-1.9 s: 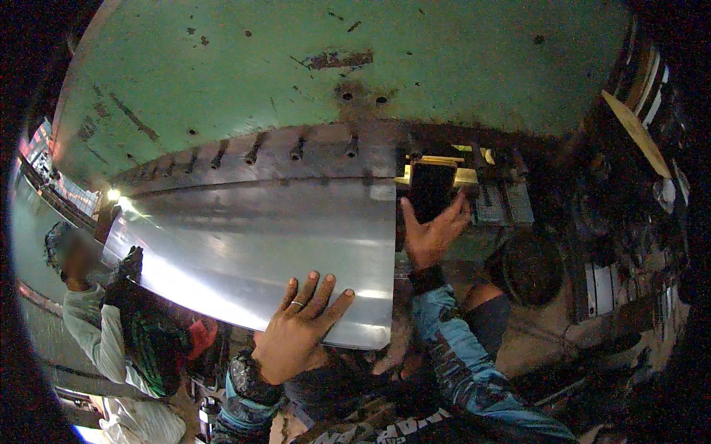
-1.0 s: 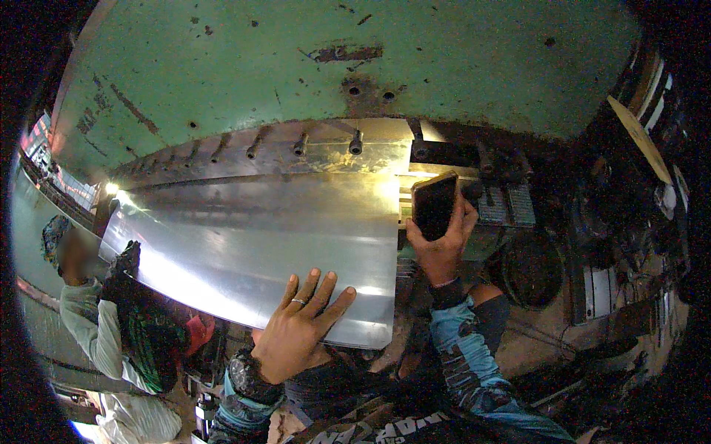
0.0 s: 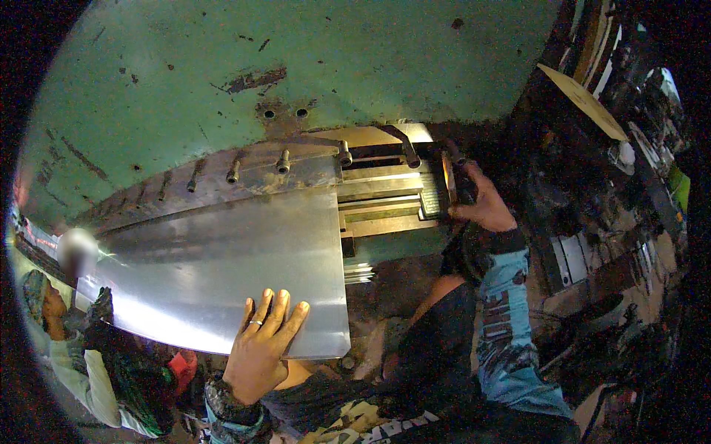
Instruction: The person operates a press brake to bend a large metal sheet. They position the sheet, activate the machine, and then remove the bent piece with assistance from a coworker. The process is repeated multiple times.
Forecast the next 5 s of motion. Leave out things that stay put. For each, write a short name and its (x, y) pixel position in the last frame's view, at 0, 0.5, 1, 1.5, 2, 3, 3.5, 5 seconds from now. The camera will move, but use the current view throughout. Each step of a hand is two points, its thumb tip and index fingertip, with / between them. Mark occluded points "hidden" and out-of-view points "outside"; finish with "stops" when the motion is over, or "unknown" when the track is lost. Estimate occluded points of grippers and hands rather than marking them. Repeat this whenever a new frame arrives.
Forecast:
smartphone with flashlight on: (449, 183) (457, 168) (442, 169) stops
large shiny metal sheet: (217, 266) (215, 270) (214, 270) (214, 273) (215, 274) (186, 274) (186, 271) (192, 282)
left hand: (277, 351)/(304, 304) (280, 348)/(306, 303) (278, 351)/(305, 304) (279, 347)/(306, 303) (281, 349)/(308, 302) (335, 310)/(341, 276) (335, 302)/(341, 274) (287, 335)/(310, 293)
right hand: (449, 214)/(456, 162) (452, 185)/(446, 160) (440, 186)/(436, 161) (486, 184)/(479, 190) (478, 187)/(471, 197) (401, 166)/(398, 164) (403, 168)/(401, 165) (480, 193)/(472, 191)

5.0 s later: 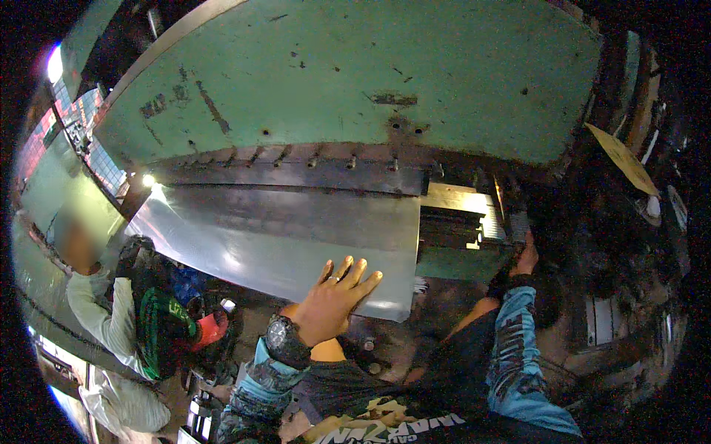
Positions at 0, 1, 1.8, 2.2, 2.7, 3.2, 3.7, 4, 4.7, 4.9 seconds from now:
large shiny metal sheet: (278, 239) (255, 234) (279, 219) (291, 203) (283, 196) (292, 196) (250, 201) (258, 225) (260, 235) (262, 237)
left hand: (345, 308)/(378, 274) (364, 289)/(376, 262) (340, 263)/(352, 251) (339, 233)/(348, 215) (350, 217)/(361, 200) (341, 222)/(361, 193) (348, 231)/(369, 207) (356, 273)/(371, 254) (363, 304)/(380, 273) (363, 301)/(382, 274)
right hand: (529, 236)/(523, 234) (530, 231)/(519, 223) (527, 234)/(521, 236) (525, 234)/(519, 235) (524, 234)/(517, 235) (496, 244)/(505, 242) (499, 238)/(490, 235) stops

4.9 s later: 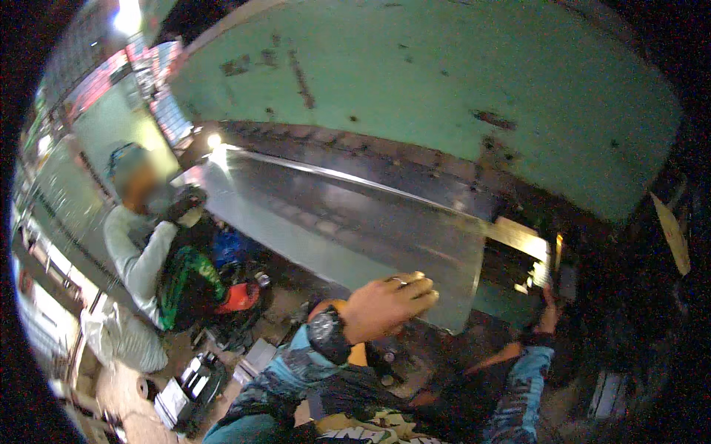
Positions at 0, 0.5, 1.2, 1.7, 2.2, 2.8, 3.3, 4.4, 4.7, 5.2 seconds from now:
large shiny metal sheet: (328, 228) (345, 233) (341, 240) (313, 252) (332, 281) (347, 308) (356, 304) (358, 302) (358, 307) (355, 309)
stack of flanged metal sheets: (352, 279) (352, 279) (352, 279) (352, 279) (352, 279) (352, 279) (352, 279) (371, 279) (368, 284) (361, 287)
large flat metal sheet: hidden hidden hidden hidden hidden hidden hidden (461, 330) (399, 287) (391, 283)
left hand: (408, 315)/(435, 295) (400, 323)/(432, 306) (399, 334)/(417, 320) (398, 325)/(411, 312) (400, 302)/(416, 280) (416, 317)/(424, 305) (417, 310)/(423, 302) (404, 324)/(420, 294) (408, 328)/(416, 300) (406, 326)/(411, 306)
right hand: (546, 286)/(540, 281) (548, 285)/(553, 286) (553, 288)/(554, 292) (447, 334)/(491, 296) (442, 322)/(451, 313) (430, 340)/(436, 341) (430, 343)/(437, 345) (467, 335)/(474, 335) (478, 340)/(491, 321) (477, 333)/(489, 317)

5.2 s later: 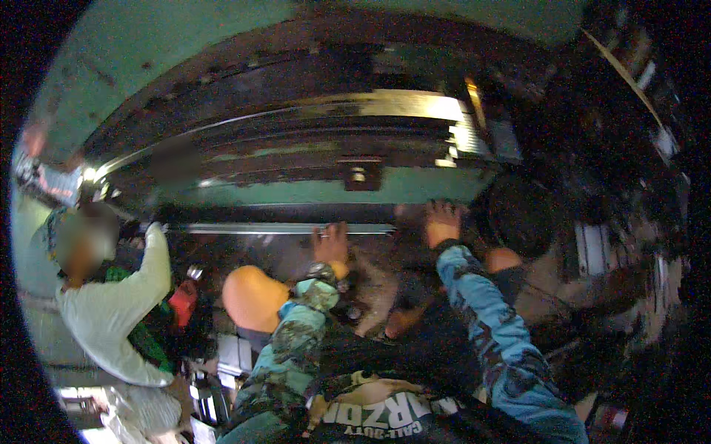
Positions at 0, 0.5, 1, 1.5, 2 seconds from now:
large shiny metal sheet: (283, 255) (257, 247) (250, 243) (255, 239) (259, 236)
stack of flanged metal sheets: (280, 229) (259, 227) (247, 224) (251, 219) (251, 212)
large flat metal sheet: (306, 211) (301, 207) (289, 198) (279, 186) (266, 186)
left hand: (344, 248)/(340, 225) (343, 232)/(342, 215) (354, 230)/(353, 213) (355, 233)/(354, 215) (356, 227)/(354, 214)
right hand: (425, 226)/(431, 204) (465, 208)/(477, 202) (469, 219)/(481, 208) (483, 215)/(488, 209) (498, 205)/(504, 202)

